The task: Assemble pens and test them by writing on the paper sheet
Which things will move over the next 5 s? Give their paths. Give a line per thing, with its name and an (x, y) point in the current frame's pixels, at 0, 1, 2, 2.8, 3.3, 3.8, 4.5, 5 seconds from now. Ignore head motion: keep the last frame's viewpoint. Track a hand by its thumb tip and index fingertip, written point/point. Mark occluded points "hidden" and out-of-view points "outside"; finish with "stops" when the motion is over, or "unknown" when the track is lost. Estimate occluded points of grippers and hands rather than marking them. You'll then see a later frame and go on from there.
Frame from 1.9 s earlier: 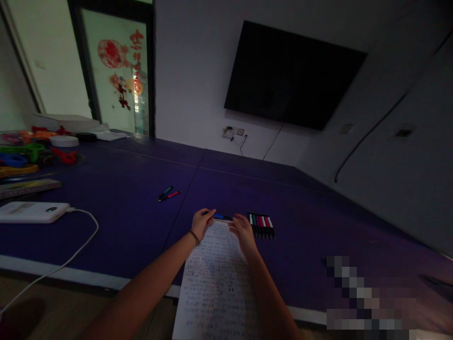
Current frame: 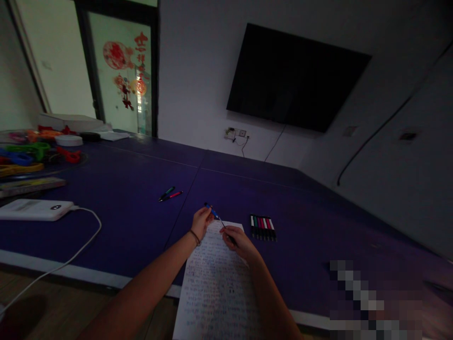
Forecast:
blue pen barrel: (212, 211) (217, 217) (224, 216) stops
black pen grip section: (231, 239) (235, 227) (236, 229) (237, 229) (238, 227) (234, 232) (225, 208) (228, 211)
thin pen ink refill: (222, 224) (227, 222) (231, 221) (232, 222) (234, 220) hidden hidden hidden
left hand: (213, 209)/(212, 210) (220, 216)/(218, 217) (227, 215)/(226, 211) (217, 224)/(217, 225) (227, 215)/(228, 216) (218, 201)/(218, 203) (206, 197)/(206, 200) (217, 209)/(217, 207)
right hand: (224, 230)/(221, 232) (235, 230)/(232, 225) (235, 229)/(232, 229) (235, 229)/(233, 228) (237, 227)/(234, 227) (233, 226)/(229, 228) (221, 211)/(218, 212) (225, 208)/(223, 209)

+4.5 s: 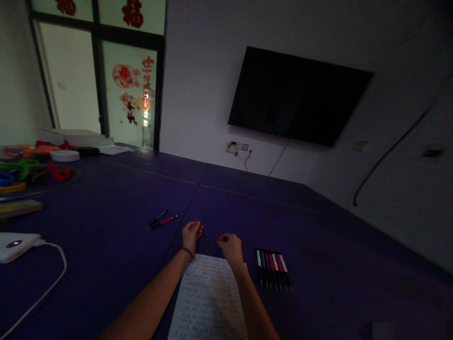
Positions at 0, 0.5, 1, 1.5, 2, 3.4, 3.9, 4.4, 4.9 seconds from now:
left hand: (203, 223)/(202, 227) (215, 239)/(216, 236) (221, 240)/(223, 238) (224, 241)/(222, 246) (221, 235)/(220, 244) (219, 232)/(213, 241) (218, 231)/(211, 240) (219, 232)/(216, 239) (215, 241)/(214, 246)
right hand: (220, 242)/(216, 243) (225, 238)/(222, 238) (224, 238)/(223, 242) (233, 235)/(234, 252) (233, 235)/(231, 251) (226, 236)/(225, 245) (223, 239)/(222, 242) (224, 240)/(224, 240) (231, 245)/(228, 251)

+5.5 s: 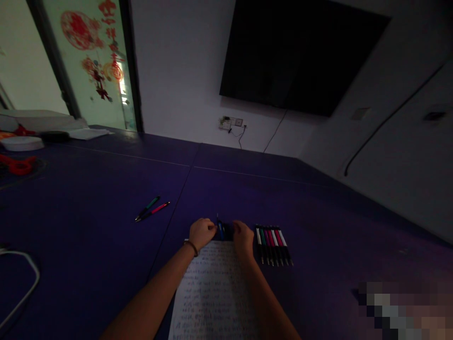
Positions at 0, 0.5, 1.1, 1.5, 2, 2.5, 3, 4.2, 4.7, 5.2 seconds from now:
left hand: (216, 227)/(215, 235) (215, 226)/(215, 234) (214, 219)/(214, 227) (239, 300)/(232, 294) (218, 243)/(217, 245) (211, 238)/(219, 233) (209, 238)/(218, 233) (209, 238)/(209, 239) (207, 240)/(210, 243) (209, 234)/(213, 236)
right hand: (237, 228)/(230, 222) (235, 226)/(229, 220) (243, 226)/(238, 222) (245, 255)/(237, 252) (236, 249)/(230, 253) (235, 249)/(228, 253) (234, 249)/(227, 253) (234, 249)/(228, 254) (234, 249)/(228, 253) (224, 246)/(214, 241)

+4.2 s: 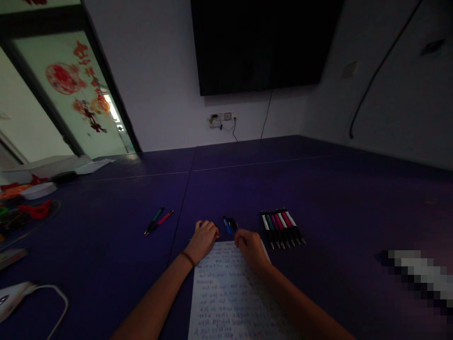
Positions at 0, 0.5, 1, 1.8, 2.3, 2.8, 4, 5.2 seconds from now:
thin pen ink refill: hidden hidden hidden hidden hidden hidden (231, 213) (221, 239)
left hand: (218, 236)/(218, 237) (215, 238)/(219, 241) (216, 233)/(220, 233) (222, 234)/(224, 235) (223, 237)/(228, 238) (226, 240)/(223, 225) (224, 242)/(235, 235) (213, 228)/(216, 222)
right hand: (242, 241)/(236, 247) (242, 241)/(237, 246) (232, 241)/(221, 238) (232, 235)/(224, 234) (230, 236)/(223, 238) (232, 236)/(228, 238) (238, 230)/(235, 231) (232, 234)/(230, 227)

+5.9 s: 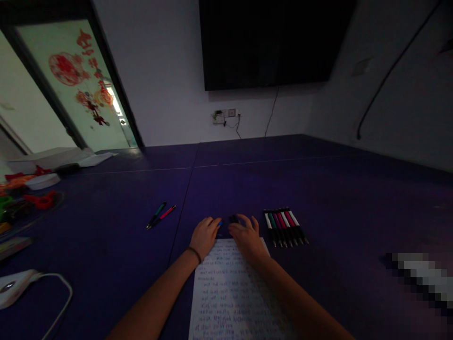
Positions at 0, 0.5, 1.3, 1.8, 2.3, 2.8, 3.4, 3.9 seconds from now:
blue pen barrel: (220, 224) (222, 225) (226, 229) (226, 229) (219, 223) (219, 223) (226, 231) hidden
left hand: (219, 227)/(222, 220) (221, 230)/(225, 224) (226, 236)/(230, 231) (225, 235)/(230, 229) (216, 225)/(219, 221) (215, 225)/(219, 222) (224, 236)/(229, 231) (222, 234)/(232, 227)
right hand: (231, 231)/(226, 230) (237, 228)/(227, 226) (231, 231)/(228, 233) (233, 230)/(230, 228) (239, 236)/(237, 239) (241, 226)/(239, 229) (235, 231)/(232, 236) (240, 228)/(234, 214)

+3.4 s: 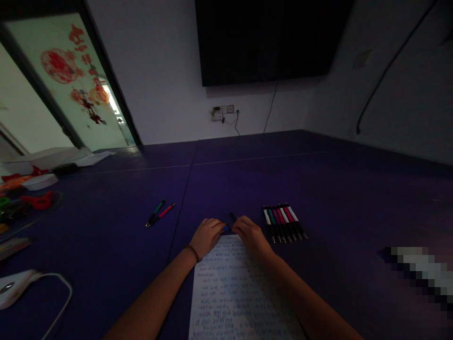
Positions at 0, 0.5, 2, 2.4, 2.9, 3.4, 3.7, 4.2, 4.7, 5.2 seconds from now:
blue pen barrel: (225, 228) hidden (219, 222) (219, 226) (224, 228) (225, 228) (222, 226) (214, 215) (216, 218) (218, 221)
thin pen ink refill: hidden hidden hidden (228, 225) (229, 228) (232, 230) (232, 227) (223, 211) (227, 216) hidden
left hand: (223, 232)/(229, 228) (221, 231)/(231, 224) (220, 225)/(222, 222) (222, 229)/(225, 226) (224, 233)/(226, 230) (226, 232)/(227, 229) (224, 229)/(225, 226) (214, 219)/(216, 215) (215, 222)/(216, 218) (218, 224)/(220, 221)
right hand: (234, 228)/(231, 232) (239, 225)/(233, 211) (242, 222)/(232, 220) (235, 227)/(228, 227) (234, 227)/(231, 230) (233, 233)/(232, 234) (234, 230)/(234, 227) (234, 228)/(229, 223) (242, 224)/(233, 218) (240, 224)/(231, 222)

